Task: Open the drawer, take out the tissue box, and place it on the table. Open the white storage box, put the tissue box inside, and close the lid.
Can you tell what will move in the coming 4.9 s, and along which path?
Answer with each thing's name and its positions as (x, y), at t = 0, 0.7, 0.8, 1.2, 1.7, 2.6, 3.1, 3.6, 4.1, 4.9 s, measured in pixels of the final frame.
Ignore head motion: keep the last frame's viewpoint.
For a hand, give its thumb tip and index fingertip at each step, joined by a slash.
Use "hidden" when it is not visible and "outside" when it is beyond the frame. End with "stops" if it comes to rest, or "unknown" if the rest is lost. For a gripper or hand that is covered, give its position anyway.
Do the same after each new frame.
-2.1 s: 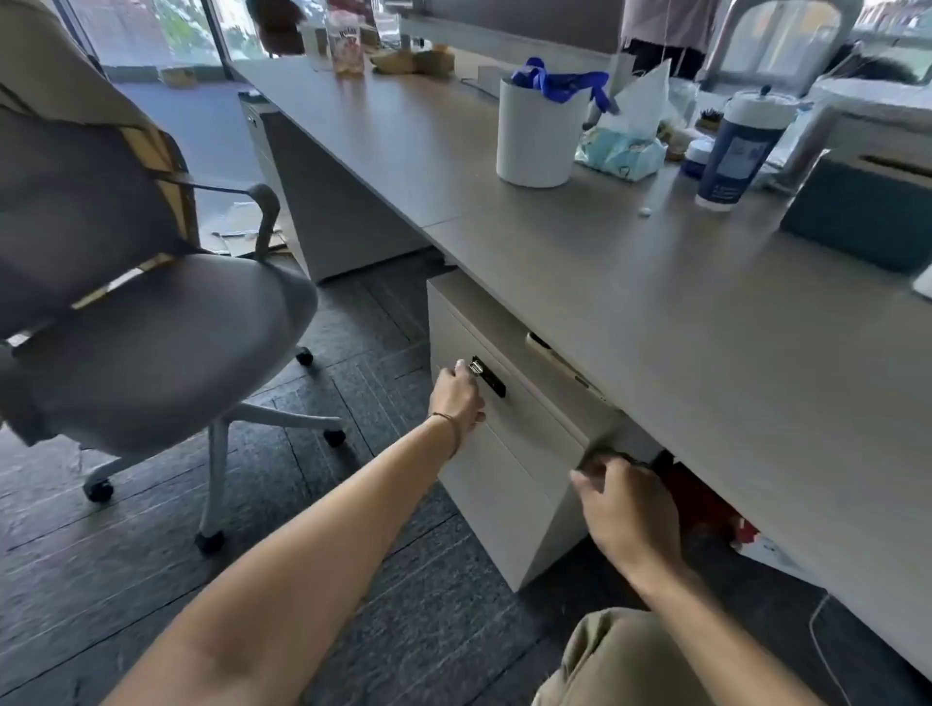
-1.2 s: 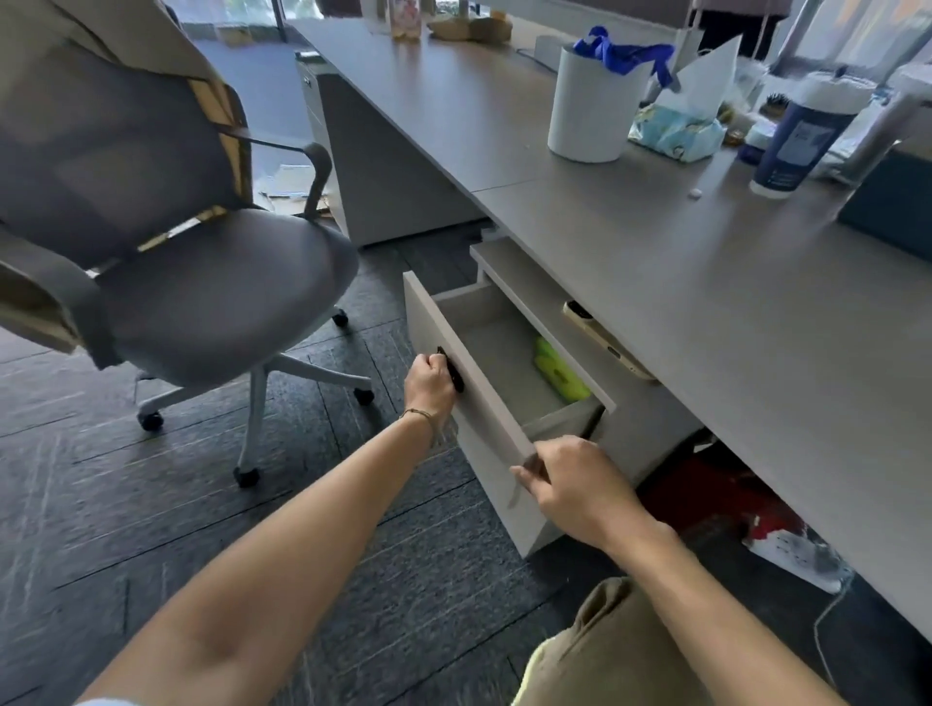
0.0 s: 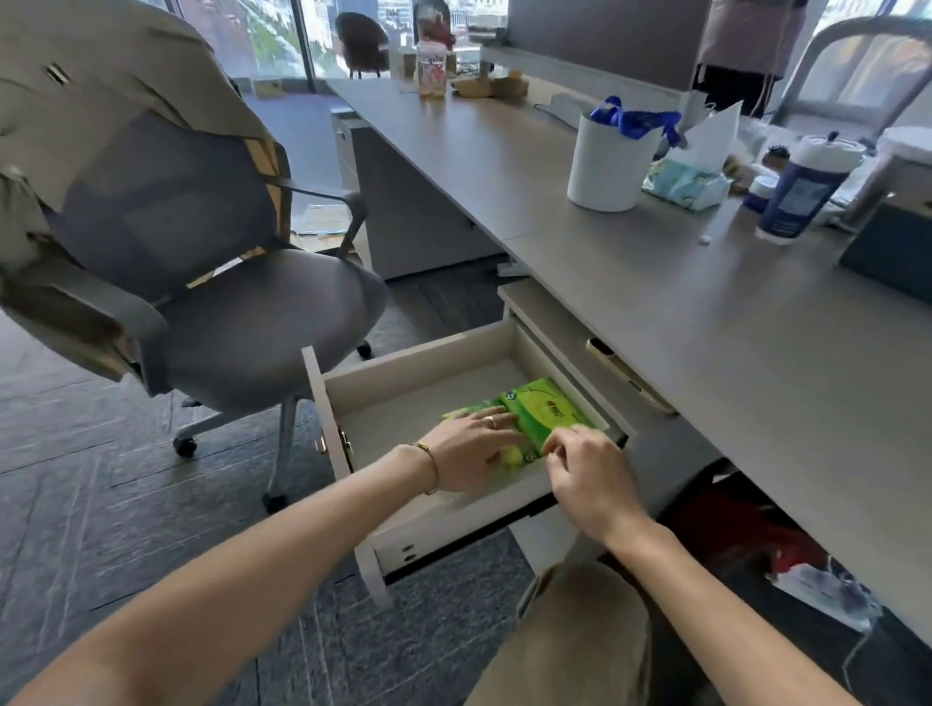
green tissue pack: (548, 413) (506, 406) (505, 406) (502, 394) (550, 397) outside (896, 330) (902, 338) stops
green tissue pack: (488, 434) (421, 446) (420, 446) (425, 452) (435, 437) (719, 287) (695, 276) stops
left hand: (499, 453)/(525, 438) (450, 459)/(458, 424) (450, 456)/(459, 424) (400, 469)/(455, 420) (447, 470)/(444, 399) (763, 293)/(737, 228) (862, 258)/(852, 200) outside outside outside
right hand: (554, 453)/(547, 459) (485, 437)/(511, 393) (489, 437)/(511, 388) (488, 414)/(519, 370) (526, 421)/(561, 346) outside (890, 320)/(917, 279) outside outside outside

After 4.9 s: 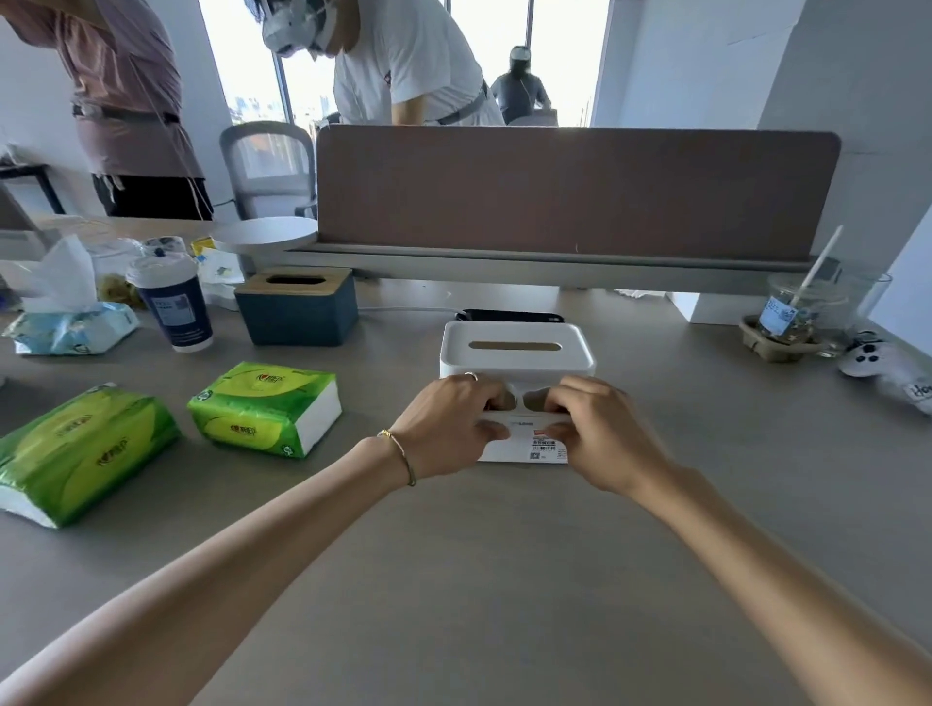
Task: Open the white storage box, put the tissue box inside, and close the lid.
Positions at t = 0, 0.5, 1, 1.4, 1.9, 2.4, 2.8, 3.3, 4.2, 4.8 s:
green tissue pack: (265, 408) (265, 408) (265, 408) (265, 408) (265, 408) (265, 408) (265, 408) (265, 408) (273, 409) (321, 354)
white slotted lid: (517, 361) (515, 360) (518, 356) (566, 303) (721, 412) (714, 422) (720, 427) (706, 423) stops
left hand: (505, 424)/(504, 404) (502, 433)/(502, 404) (510, 410)/(491, 402) (556, 370)/(547, 362) (715, 433)/(713, 423) (719, 466)/(718, 455) (742, 444)/(725, 422) (521, 350)/(521, 336) (266, 378)/(266, 366) (316, 349)/(313, 302)
right hand: (553, 427)/(537, 410) (552, 429)/(533, 402) (543, 415)/(539, 394) (608, 376)/(595, 370) (770, 455)/(750, 447) (765, 482)/(749, 465) (762, 446)/(757, 431) (560, 372)/(556, 344) (259, 433)/(285, 359) (333, 391)/(326, 311)

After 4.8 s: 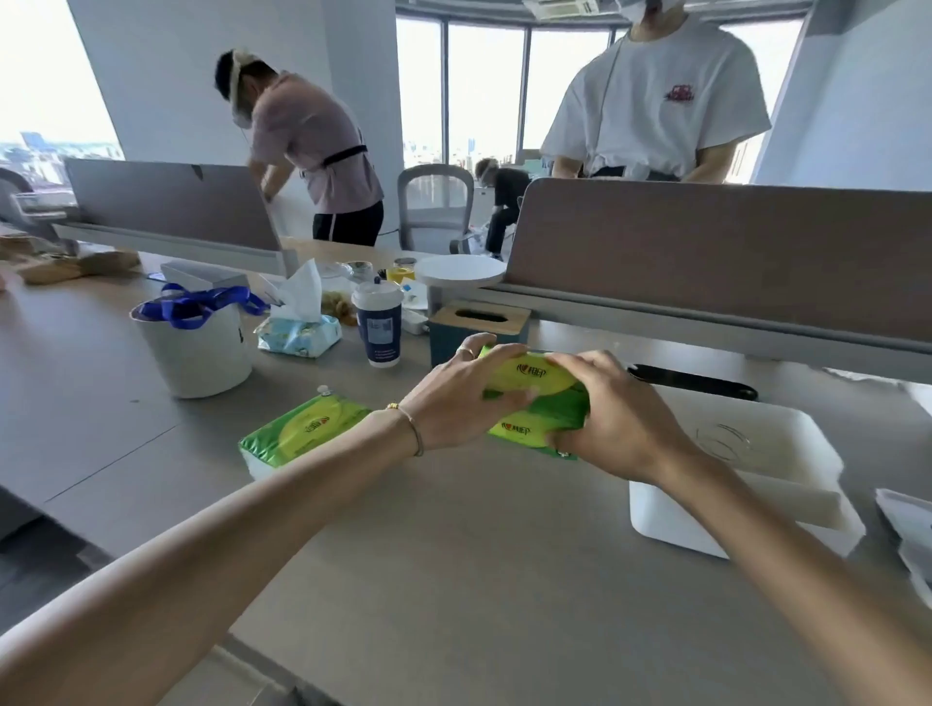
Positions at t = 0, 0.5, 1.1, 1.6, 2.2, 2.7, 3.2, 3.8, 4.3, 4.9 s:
green tissue pack: (533, 399) (735, 409) (735, 430) stops
white slotted lid: (910, 536) (910, 536) (910, 536) (910, 536) outside outside (799, 436) (746, 442) (752, 446) (738, 443)
left hand: (532, 394)/(527, 347) (719, 436)/(724, 355) (722, 458)/(715, 393) (931, 501)/outside outside outside (750, 417)/(784, 397) (707, 442)/(726, 417) (718, 449)/(726, 425) (717, 419)/(707, 378)
right hand: (545, 439)/(544, 359) (778, 451)/(760, 363) (764, 464)/(753, 392) outside outside outside (845, 465)/(824, 407) (791, 481)/(764, 429) (787, 485)/(765, 438) (745, 424)/(746, 391)

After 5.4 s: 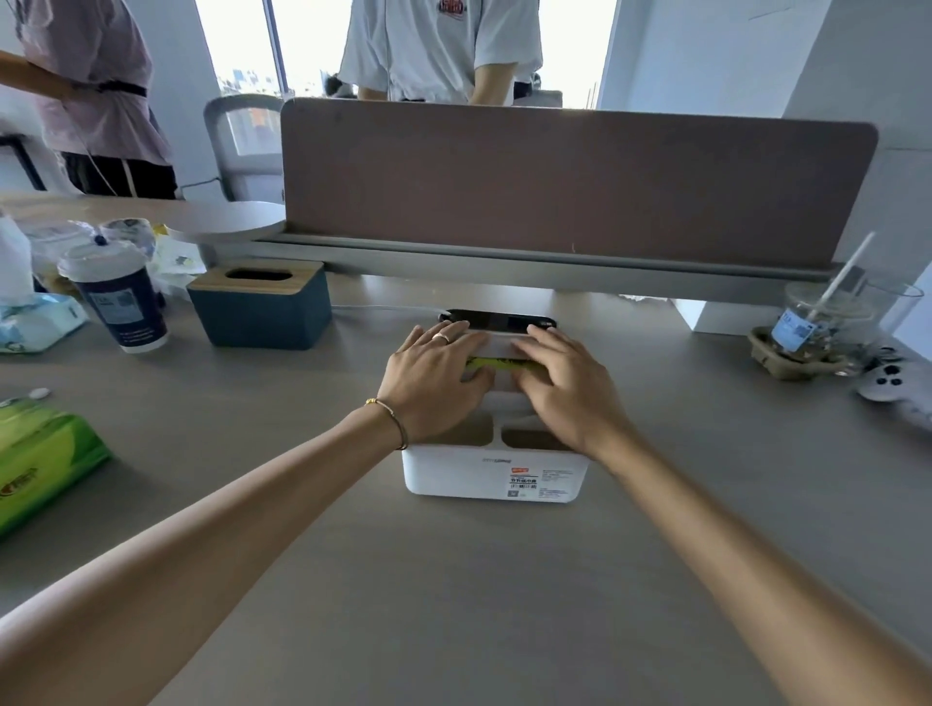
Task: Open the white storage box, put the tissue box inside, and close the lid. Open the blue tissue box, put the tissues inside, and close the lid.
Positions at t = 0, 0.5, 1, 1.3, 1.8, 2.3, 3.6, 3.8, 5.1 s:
green tissue pack: (498, 364) (535, 352) (681, 321) (681, 310) (693, 306) stops
white storage box: (495, 447) (530, 427) (680, 382) (690, 369) (696, 361) (686, 356) stops
white slotted lid: (498, 383) (532, 370) (679, 338) (687, 326) (695, 318) stops
blue tissue box: (262, 314) (262, 314) (262, 314) (262, 314) (262, 314) (262, 314) (325, 327) (377, 351) (464, 435)
wooden slotted lid: (256, 275) (256, 275) (256, 275) (256, 275) (256, 275) (256, 275) (318, 280) (370, 301) (463, 375)
left hand: (488, 364)/(488, 325) (485, 362)/(491, 332) (653, 314)/(647, 296) (656, 313)/(638, 290) (664, 301)/(643, 278) (422, 287)/(420, 266) (260, 292)/(274, 268) (316, 321)/(329, 295) (405, 344)/(435, 350)
right hand: (519, 366)/(515, 329) (581, 383)/(588, 346) (733, 339)/(730, 319) (712, 322)/(702, 312) (705, 321)/(697, 298) (471, 328)/(467, 287) (317, 323)/(327, 266) (374, 354)/(384, 290) (443, 368)/(473, 408)

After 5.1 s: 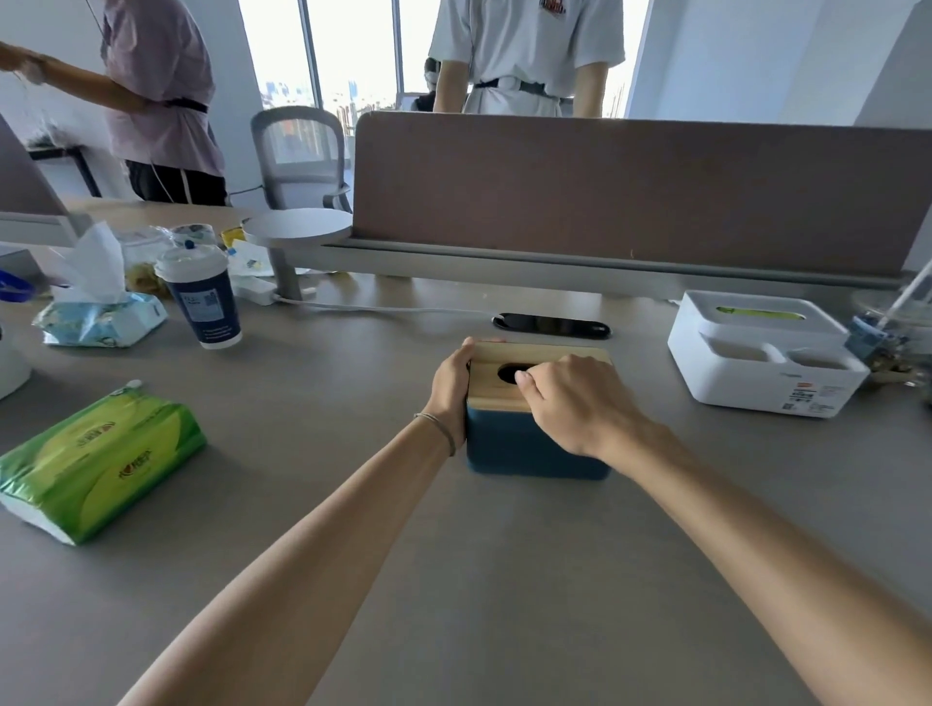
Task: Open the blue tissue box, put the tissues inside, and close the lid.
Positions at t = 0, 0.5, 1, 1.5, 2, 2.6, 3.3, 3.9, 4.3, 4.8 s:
green tissue pack: (99, 460) (99, 460) (99, 460) (99, 460) (99, 460) (99, 460) (99, 460) (122, 454) (137, 450) (328, 361)
wooden slotted lid: (533, 376) (537, 366) (602, 316) (776, 458) (791, 515) (800, 520) stops
left hand: (477, 344)/(505, 352) (475, 340)/(502, 352) (614, 401)/(610, 278) (829, 533)/(804, 422) (840, 586)/(807, 502) (753, 411)/(720, 345) (368, 382)/(347, 326) (154, 466)/(93, 406) (142, 479)/(84, 400) (319, 407)/(307, 303)
right hand: (521, 368)/(549, 408) (524, 362)/(555, 400) (603, 345)/(631, 391) (828, 459)/(825, 468) (856, 536)/(818, 499) (799, 417)/(781, 369) (393, 359)/(372, 319) (213, 410)/(187, 373) (211, 408)/(187, 367) (351, 400)/(321, 297)

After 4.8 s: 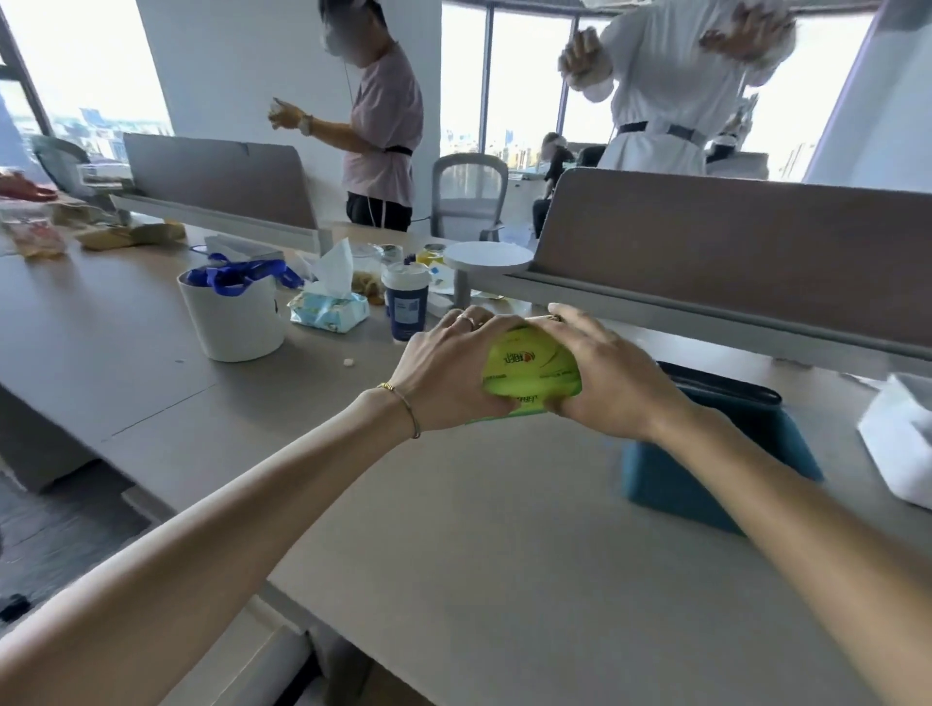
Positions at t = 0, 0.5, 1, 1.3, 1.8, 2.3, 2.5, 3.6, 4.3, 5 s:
green tissue pack: (524, 370) (734, 373) (720, 432) (706, 450) (699, 449) (699, 449) (699, 449) (699, 449) hidden hidden
wooden slotted lid: outside outside outside outside outside outside outside (758, 423) (707, 425) (704, 427)
left hand: (519, 405)/(522, 320) (724, 409)/(741, 320) (704, 489)/(717, 402) (707, 494)/(702, 439) outside/(926, 474) outside outside (754, 459)/(744, 375) (682, 454)/(674, 400) (686, 456)/(688, 401)
right hand: (543, 405)/(533, 317) (755, 419)/(749, 323) (747, 468)/(735, 410) (745, 452)/(748, 471) outside outside outside (825, 500)/(816, 382) (765, 489)/(742, 382) (758, 486)/(732, 406)

